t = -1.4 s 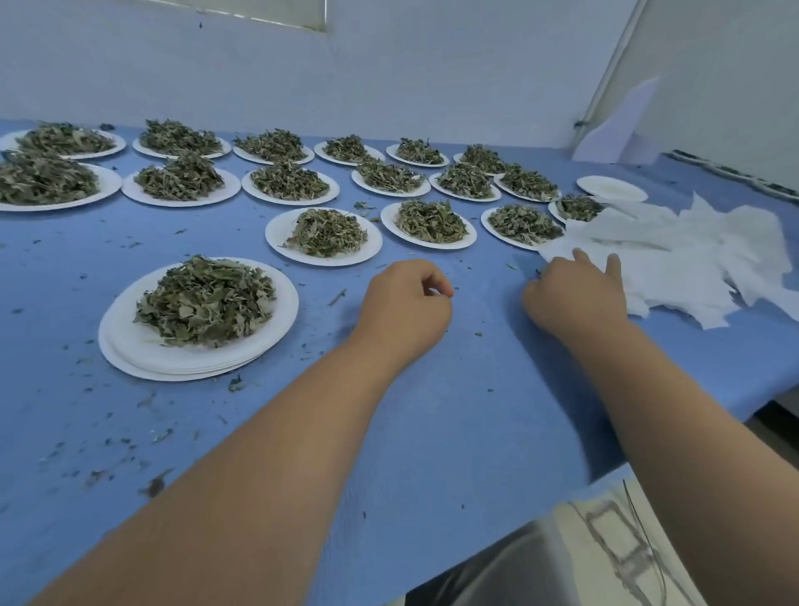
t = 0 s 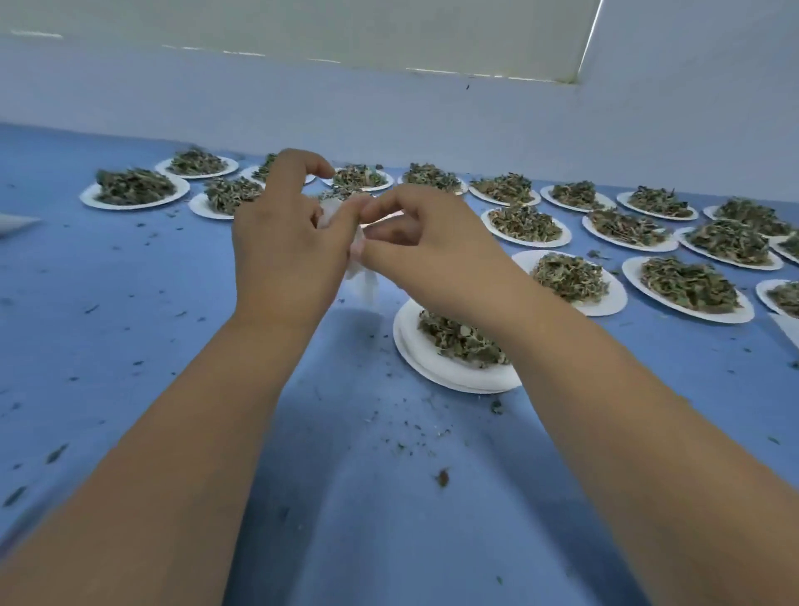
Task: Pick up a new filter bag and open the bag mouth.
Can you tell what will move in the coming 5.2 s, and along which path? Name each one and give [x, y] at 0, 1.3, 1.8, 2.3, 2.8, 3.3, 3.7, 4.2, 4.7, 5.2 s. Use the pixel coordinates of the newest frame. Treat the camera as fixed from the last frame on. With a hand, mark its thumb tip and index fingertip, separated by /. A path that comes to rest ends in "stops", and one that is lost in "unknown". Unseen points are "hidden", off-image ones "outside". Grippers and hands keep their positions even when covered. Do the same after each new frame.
white drawstring filter bag: [355, 250] [372, 284] [398, 249] [394, 259] [375, 253] [352, 253] [372, 242] [387, 253] [381, 312] [369, 302]
left hand: [360, 193]/[329, 175] [356, 218]/[379, 211] [400, 281]/[418, 176] [401, 279]/[408, 233] [363, 274]/[374, 239] [349, 279]/[349, 237] [390, 276]/[388, 221] [413, 302]/[413, 216] [448, 271]/[430, 227] [427, 288]/[424, 219]
right hand: [362, 244]/[365, 224] [398, 249]/[374, 212] [409, 233]/[431, 263] [381, 278]/[387, 284] [448, 272]/[439, 255] [442, 304]/[435, 272] [403, 293]/[379, 280] [396, 272]/[399, 291] [393, 286]/[405, 301] [457, 286]/[437, 286]

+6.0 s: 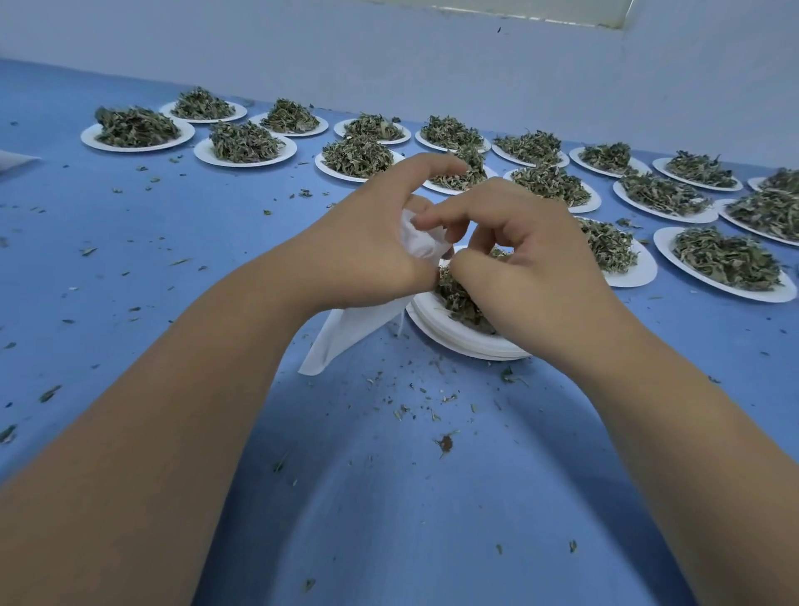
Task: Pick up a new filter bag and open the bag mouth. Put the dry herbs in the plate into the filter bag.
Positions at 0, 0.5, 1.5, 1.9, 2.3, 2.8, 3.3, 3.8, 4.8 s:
white drawstring filter bag: [419, 244] [419, 237] [400, 237] [426, 242] [428, 251] [438, 250] [451, 256] [447, 255] [439, 256]
portion of dry green herbs: [459, 300] [459, 300] [459, 300] [481, 295] [490, 295] [497, 291] [496, 296] [493, 301] [482, 293]
left hand: [441, 261]/[468, 174] [428, 286]/[458, 223] [367, 257]/[392, 224] [393, 260]/[408, 223] [394, 266]/[411, 232] [405, 264]/[419, 231] [435, 274]/[438, 253] [449, 269]/[434, 264] [432, 272]/[426, 253]
right hand: [447, 255]/[410, 224] [461, 225]/[458, 226] [474, 276]/[461, 241] [482, 285]/[475, 257] [490, 268]/[490, 242] [497, 246]/[495, 230] [462, 244]/[499, 237] [476, 269]/[466, 246] [471, 255]/[470, 238]

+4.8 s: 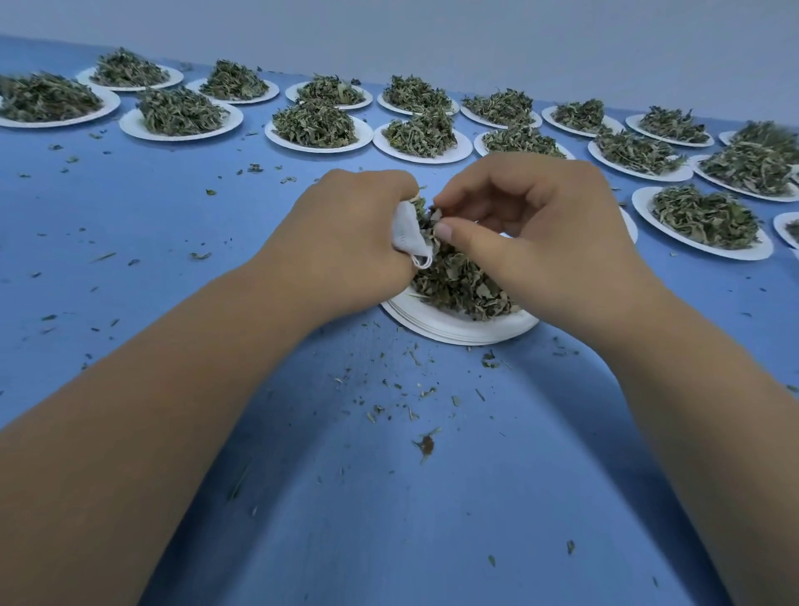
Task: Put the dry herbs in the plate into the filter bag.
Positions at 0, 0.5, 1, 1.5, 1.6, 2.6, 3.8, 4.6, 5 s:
white drawstring filter bag: [407, 232] [407, 233] [420, 243] [416, 244] [411, 240] [412, 216] [418, 231] [385, 225] [410, 244]
portion of dry green herbs: [457, 275] [451, 281] [455, 285] [452, 290] [450, 288] [462, 286] [467, 293] [455, 270] [457, 277]
left hand: [401, 251]/[393, 230] [400, 244]/[409, 218] [412, 257]/[440, 86] [416, 259]/[449, 88] [418, 258]/[443, 84] [440, 235]/[457, 89] [418, 255]/[416, 245] [390, 253]/[387, 205] [409, 264]/[408, 228]
right hand: [443, 230]/[440, 210] [444, 246]/[407, 232] [445, 246]/[415, 197] [445, 261]/[405, 245] [441, 260]/[410, 238] [424, 226]/[430, 167] [431, 238]/[437, 199] [474, 255]/[459, 235] [454, 247]/[424, 231]

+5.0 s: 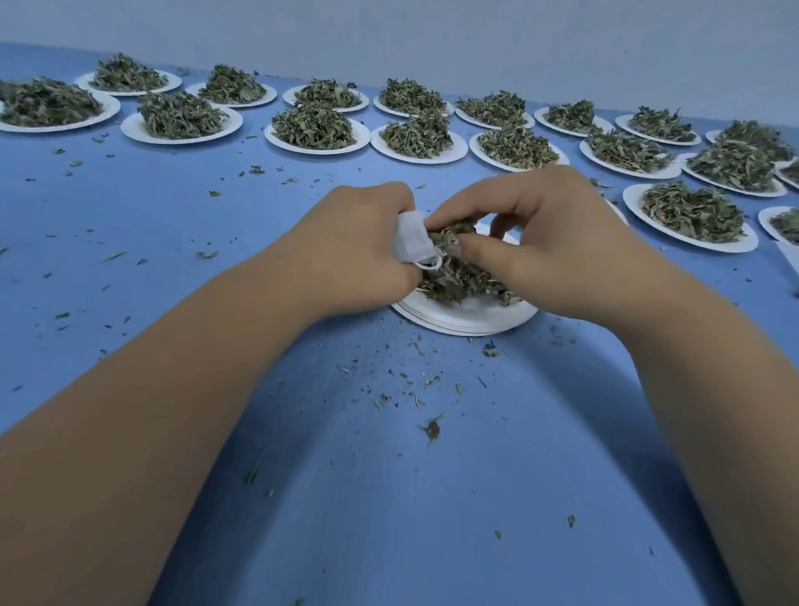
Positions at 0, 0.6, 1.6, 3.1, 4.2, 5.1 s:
white drawstring filter bag: [412, 240] [416, 247] [427, 235] [411, 212] [386, 223] [406, 225]
portion of dry green herbs: [459, 269] [455, 282] [457, 289] [448, 284] [453, 270] [468, 272]
left hand: [411, 259]/[409, 224] [407, 258]/[423, 229] [409, 252]/[444, 202] [405, 235]/[396, 222] [362, 240]/[354, 229] [384, 243]/[374, 230]
right hand: [455, 241]/[427, 226] [447, 260]/[426, 252] [427, 230]/[437, 184] [440, 245]/[412, 257] [459, 257]/[443, 245] [460, 218]/[438, 242]

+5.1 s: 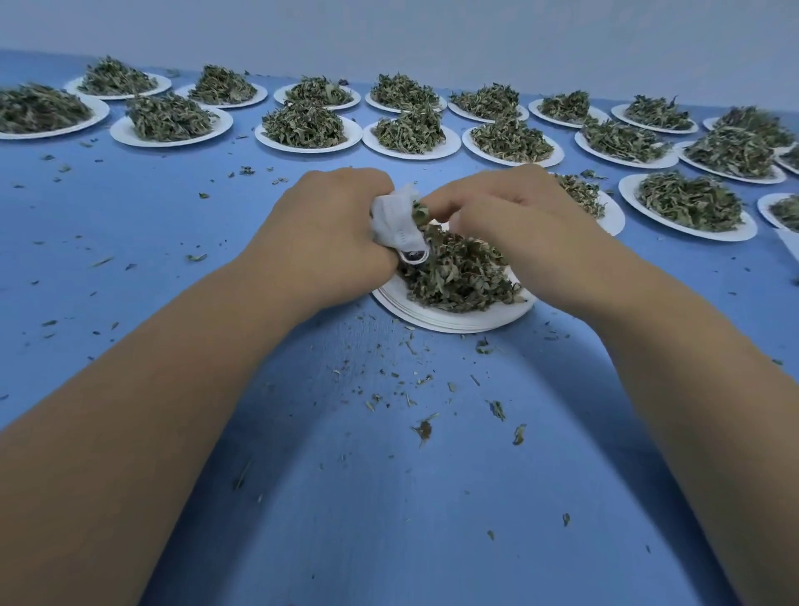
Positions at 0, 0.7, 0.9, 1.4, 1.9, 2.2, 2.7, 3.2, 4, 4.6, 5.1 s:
white drawstring filter bag: [396, 222] [403, 220] [409, 223] [386, 211] [399, 226] [412, 235] [415, 233] [371, 221] [418, 246] [435, 252] [374, 214]
portion of dry green herbs: [457, 269] [457, 275] [456, 275] [456, 275] [458, 264] [452, 284] [452, 290] [443, 266] [455, 276] [471, 293] [434, 254]
left hand: [374, 242]/[363, 229] [397, 241]/[376, 230] [402, 238]/[385, 232] [374, 224]/[358, 218] [376, 243]/[363, 233] [396, 252]/[384, 241] [404, 260]/[404, 244] [352, 240]/[344, 225] [396, 259]/[397, 243] [417, 261]/[426, 255] [376, 228]/[377, 196]
right hand: [448, 214]/[427, 239] [425, 210]/[436, 206] [430, 228]/[427, 221] [450, 241]/[436, 214] [442, 228]/[437, 208] [427, 229]/[417, 228] [418, 220]/[430, 215] [432, 290]/[414, 247] [429, 237]/[426, 226] [429, 230]/[431, 196] [421, 289]/[414, 228]

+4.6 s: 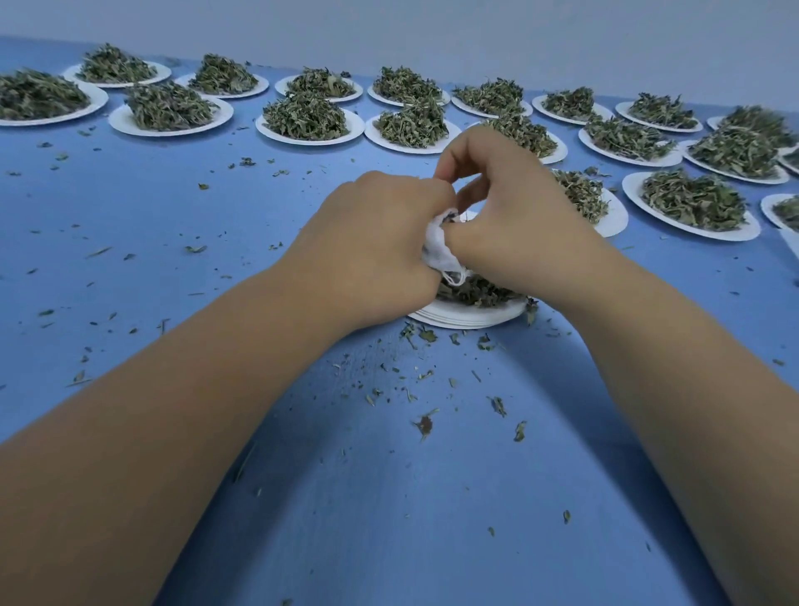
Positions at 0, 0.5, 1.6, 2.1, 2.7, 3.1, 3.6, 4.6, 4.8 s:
white drawstring filter bag: [438, 246] [376, 208] [402, 227] [412, 225] [421, 245] [419, 240] [415, 229] [434, 205] [431, 204]
portion of dry green herbs: [474, 289] [437, 249] [451, 224] [464, 263] [454, 261] [446, 229] [429, 217] [442, 209] [432, 204]
left hand: [419, 255]/[429, 250] [378, 222]/[380, 189] [370, 240]/[370, 224] [400, 249]/[391, 228] [387, 250]/[390, 236] [396, 261]/[414, 247] [399, 239]/[424, 181] [428, 211]/[419, 191] [411, 203]/[411, 183]
right hand: [432, 224]/[435, 190] [423, 283]/[416, 222] [417, 240]/[412, 230] [425, 229]/[403, 221] [441, 282]/[435, 241] [434, 246]/[441, 216] [425, 239]/[460, 194] [435, 209]/[440, 193] [443, 214]/[443, 189]

